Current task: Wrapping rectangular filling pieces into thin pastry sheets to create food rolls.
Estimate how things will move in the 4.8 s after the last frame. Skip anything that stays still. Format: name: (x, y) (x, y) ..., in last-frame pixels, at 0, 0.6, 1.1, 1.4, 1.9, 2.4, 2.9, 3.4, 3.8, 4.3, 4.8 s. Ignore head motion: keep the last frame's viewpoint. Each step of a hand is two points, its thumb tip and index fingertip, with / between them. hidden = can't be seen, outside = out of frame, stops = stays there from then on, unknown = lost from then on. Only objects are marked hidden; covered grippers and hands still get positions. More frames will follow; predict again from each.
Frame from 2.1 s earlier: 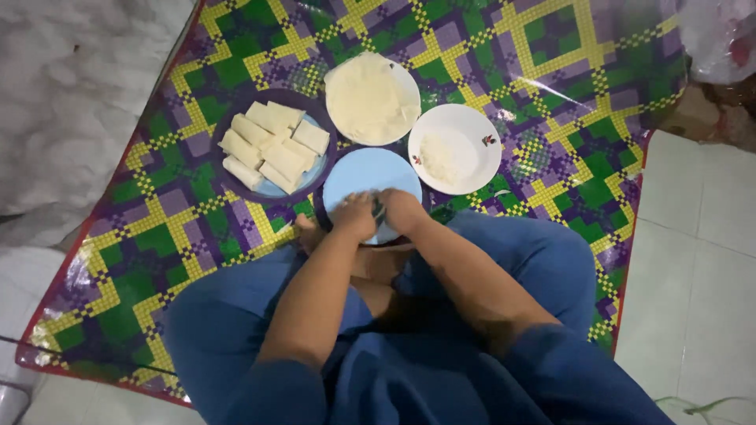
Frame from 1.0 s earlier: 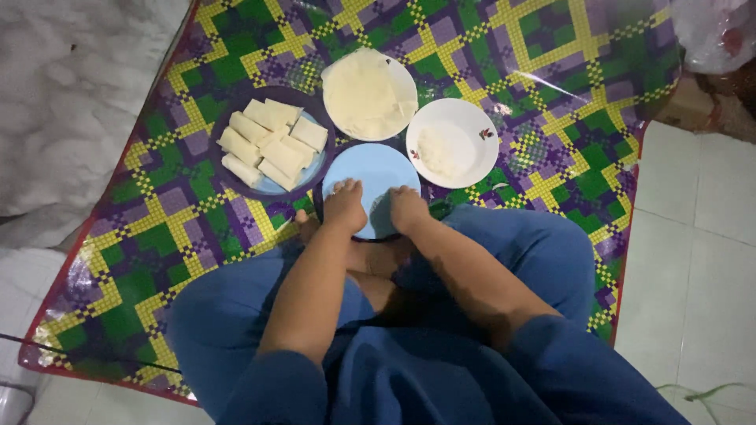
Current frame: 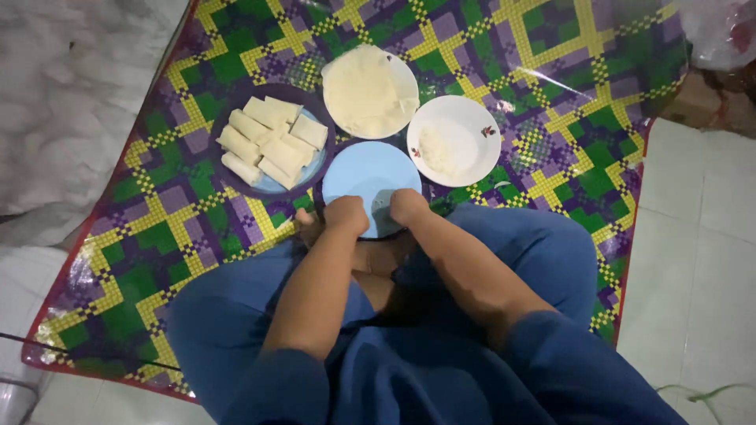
left hand: (357, 211)/(359, 213) (373, 194)/(371, 199) (373, 195)/(370, 204) (378, 183)/(385, 185) (441, 128)/(440, 141) (388, 165)/(388, 156) (382, 203)/(381, 202) (384, 196)/(384, 202) (379, 194)/(374, 186) (392, 163)/(389, 170) (440, 147)/(441, 144)
right hand: (394, 202)/(395, 207) (387, 201)/(387, 205) (384, 202)/(385, 202) (393, 186)/(392, 186) (459, 141)/(457, 141) (399, 179)/(397, 169) (407, 188)/(399, 183) (411, 178)/(405, 179) (402, 181)/(410, 172) (410, 160)/(413, 159) (453, 148)/(451, 148)

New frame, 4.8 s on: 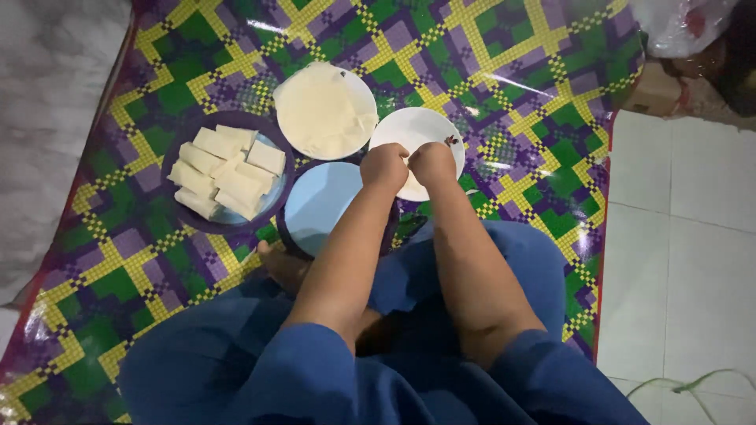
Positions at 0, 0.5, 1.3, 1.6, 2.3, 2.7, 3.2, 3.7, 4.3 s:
thin pale pastry sheet: (321, 114) (321, 114) (321, 114) (322, 109) (304, 123) (333, 159) (328, 212) (317, 208) (327, 201)
left hand: (404, 161)/(405, 157) (380, 169)/(380, 173) (334, 194)/(330, 185) (323, 167)/(316, 162) (308, 148)/(290, 123) (317, 146)/(288, 122) (336, 193)/(334, 192) (305, 196)/(307, 190) (300, 223)/(311, 216)
right hand: (417, 161)/(416, 161) (399, 167)/(404, 156) (349, 159)/(348, 158) (337, 147)/(334, 137) (329, 115)/(327, 115) (347, 118)/(340, 118) (344, 203)/(356, 153) (364, 173)/(356, 169) (370, 217)/(358, 207)

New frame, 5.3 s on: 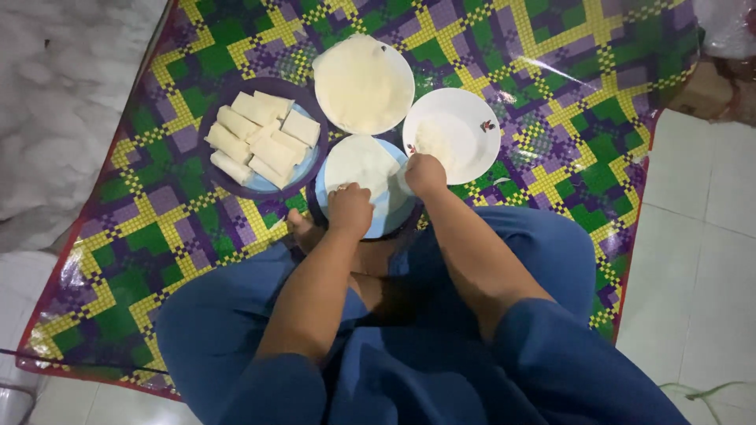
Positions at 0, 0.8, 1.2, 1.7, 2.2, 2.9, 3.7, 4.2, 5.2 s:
left hand: (371, 206)/(366, 200) (365, 193)/(368, 195) (362, 202)/(361, 198) (366, 197)/(368, 197) (360, 198)/(362, 200) (359, 195)/(360, 198) (387, 223)/(388, 194) (389, 227)/(395, 193) (391, 227)/(398, 199)
right hand: (413, 170)/(413, 171) (403, 172)/(403, 164) (404, 171)/(404, 168) (393, 171)/(392, 171) (388, 183)/(382, 180) (387, 190)/(390, 190) (398, 176)/(398, 171) (390, 172)/(399, 166) (404, 168)/(397, 164)

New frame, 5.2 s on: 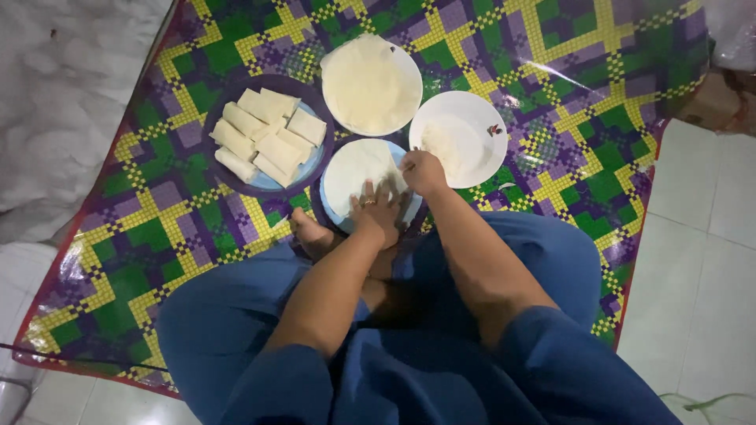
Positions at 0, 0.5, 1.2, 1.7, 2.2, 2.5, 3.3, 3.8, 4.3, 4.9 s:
left hand: (393, 227)/(400, 199) (403, 217)/(401, 193) (396, 211)/(406, 192) (406, 234)/(399, 198) (356, 194)/(355, 197) (361, 208)/(355, 203) (406, 199)/(396, 188) (412, 198)/(406, 182) (392, 178)/(394, 166) (391, 181)/(396, 176)
right hand: (407, 168)/(400, 164) (413, 173)/(401, 161) (411, 174)/(399, 160) (409, 173)/(400, 169) (391, 185)/(387, 182) (392, 189)/(387, 190) (408, 172)/(403, 167) (412, 179)/(412, 178) (403, 175)/(402, 169) (400, 176)/(398, 175)

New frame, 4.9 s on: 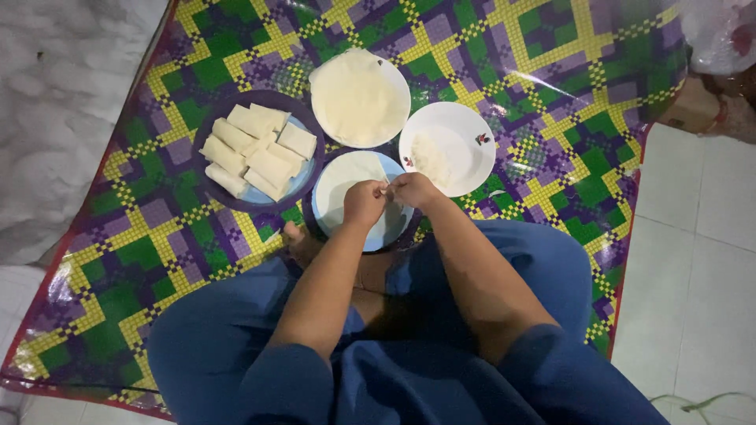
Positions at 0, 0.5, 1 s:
left hand: (383, 193)/(387, 188) (376, 214)/(374, 201) (385, 198)/(387, 188)
right hand: (391, 187)/(389, 186) (402, 180)/(399, 175) (445, 155)/(441, 148)

